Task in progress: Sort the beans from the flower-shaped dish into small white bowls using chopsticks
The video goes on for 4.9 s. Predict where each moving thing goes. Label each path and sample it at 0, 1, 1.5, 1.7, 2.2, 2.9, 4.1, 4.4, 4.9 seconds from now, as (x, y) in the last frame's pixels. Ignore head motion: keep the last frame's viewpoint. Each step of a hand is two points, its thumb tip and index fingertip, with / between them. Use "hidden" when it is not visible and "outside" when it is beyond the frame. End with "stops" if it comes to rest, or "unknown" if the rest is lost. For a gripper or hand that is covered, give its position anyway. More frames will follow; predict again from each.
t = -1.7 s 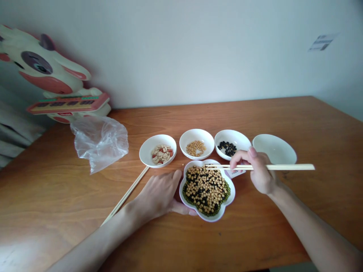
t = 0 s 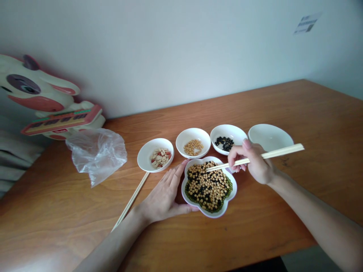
pair of wooden chopsticks: (255, 159) (252, 160) (251, 160) (251, 160) (252, 159) (250, 161) (264, 156) (264, 152) (252, 159)
right hand: (244, 141)/(233, 168) (243, 142)/(231, 171) (241, 143)/(231, 171) (242, 143)/(230, 170) (243, 142)/(231, 169) (240, 144)/(230, 172) (269, 132)/(239, 159) (272, 128)/(237, 150) (244, 144)/(231, 166)

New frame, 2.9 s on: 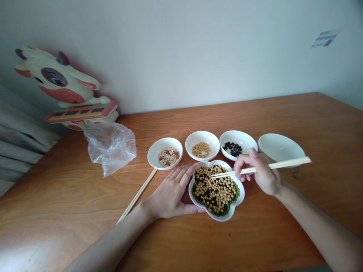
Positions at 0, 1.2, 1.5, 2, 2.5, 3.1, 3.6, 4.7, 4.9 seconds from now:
pair of wooden chopsticks: (261, 168) (277, 165) (277, 161) (263, 167) (256, 172) (258, 183) (260, 186) (260, 172) (258, 175)
right hand: (251, 151)/(238, 177) (283, 141)/(250, 166) (287, 138)/(248, 156) (256, 151)/(240, 172) (243, 158)/(232, 177) (245, 171)/(231, 183) (246, 175)/(231, 185) (251, 155)/(235, 178) (246, 159)/(234, 180)

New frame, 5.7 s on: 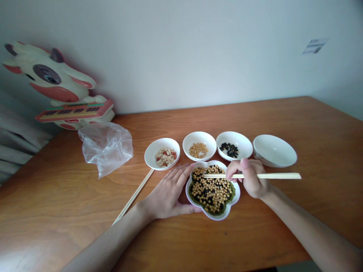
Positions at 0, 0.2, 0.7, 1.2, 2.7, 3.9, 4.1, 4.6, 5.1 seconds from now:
pair of wooden chopsticks: (252, 176) (254, 176) (254, 173) (251, 173) (261, 166) (258, 170) (258, 168) (254, 173) (255, 172)
right hand: (242, 161)/(229, 181) (247, 161)/(230, 181) (250, 157)/(231, 178) (246, 158)/(228, 178) (260, 147)/(239, 174) (254, 153)/(235, 178) (258, 149)/(237, 176) (251, 154)/(233, 181) (253, 153)/(234, 181)

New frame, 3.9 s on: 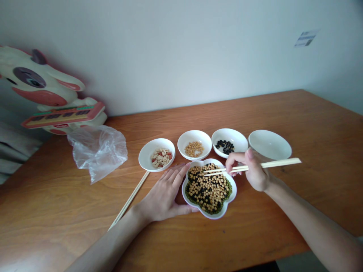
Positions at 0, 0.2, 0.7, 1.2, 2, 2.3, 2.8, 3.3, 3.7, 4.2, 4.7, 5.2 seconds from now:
pair of wooden chopsticks: (252, 167) (253, 165) (248, 170) (249, 169) (250, 170) (250, 170) (251, 170) (252, 171) (251, 171) (251, 172) (263, 167) (264, 157)
right hand: (247, 149)/(230, 175) (252, 145)/(232, 174) (245, 151)/(228, 179) (247, 150)/(230, 179) (247, 150)/(230, 179) (244, 152)/(230, 180) (250, 152)/(231, 180) (248, 154)/(231, 181) (247, 154)/(229, 181) (242, 155)/(230, 182) (268, 145)/(240, 173) (279, 135)/(241, 154)

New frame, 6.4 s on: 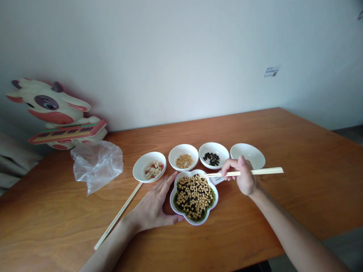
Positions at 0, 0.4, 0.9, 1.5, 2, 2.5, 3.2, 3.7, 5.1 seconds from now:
pair of wooden chopsticks: (242, 173) (236, 176) (236, 176) (237, 174) (242, 171) (247, 168) (253, 166) (239, 163) (235, 174)
left hand: (181, 218)/(176, 173) (181, 218)/(177, 174) (181, 218)/(177, 174) (181, 218)/(177, 174) (181, 220)/(177, 174) (177, 231)/(174, 175) (167, 227)/(173, 177) (168, 193)/(175, 173) (171, 193)/(178, 176)
right hand: (240, 156)/(224, 178) (233, 162)/(220, 182) (231, 162)/(219, 182) (236, 157)/(221, 180) (246, 153)/(225, 175) (255, 150)/(231, 171) (267, 148)/(237, 165) (249, 146)/(222, 160) (232, 157)/(219, 181)

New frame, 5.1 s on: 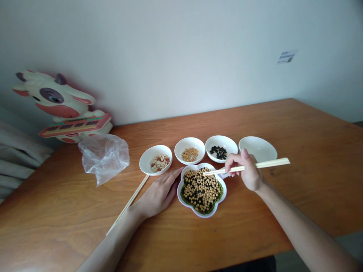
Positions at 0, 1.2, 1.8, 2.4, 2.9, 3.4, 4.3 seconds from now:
pair of wooden chopsticks: (246, 167) (245, 167) (247, 167) (250, 165) (245, 159) (245, 163) (252, 170)
right hand: (244, 149)/(228, 174) (242, 150)/(228, 174) (242, 151)/(229, 175) (248, 148)/(230, 173) (241, 144)/(229, 160) (235, 151)/(227, 168) (242, 156)/(231, 177)

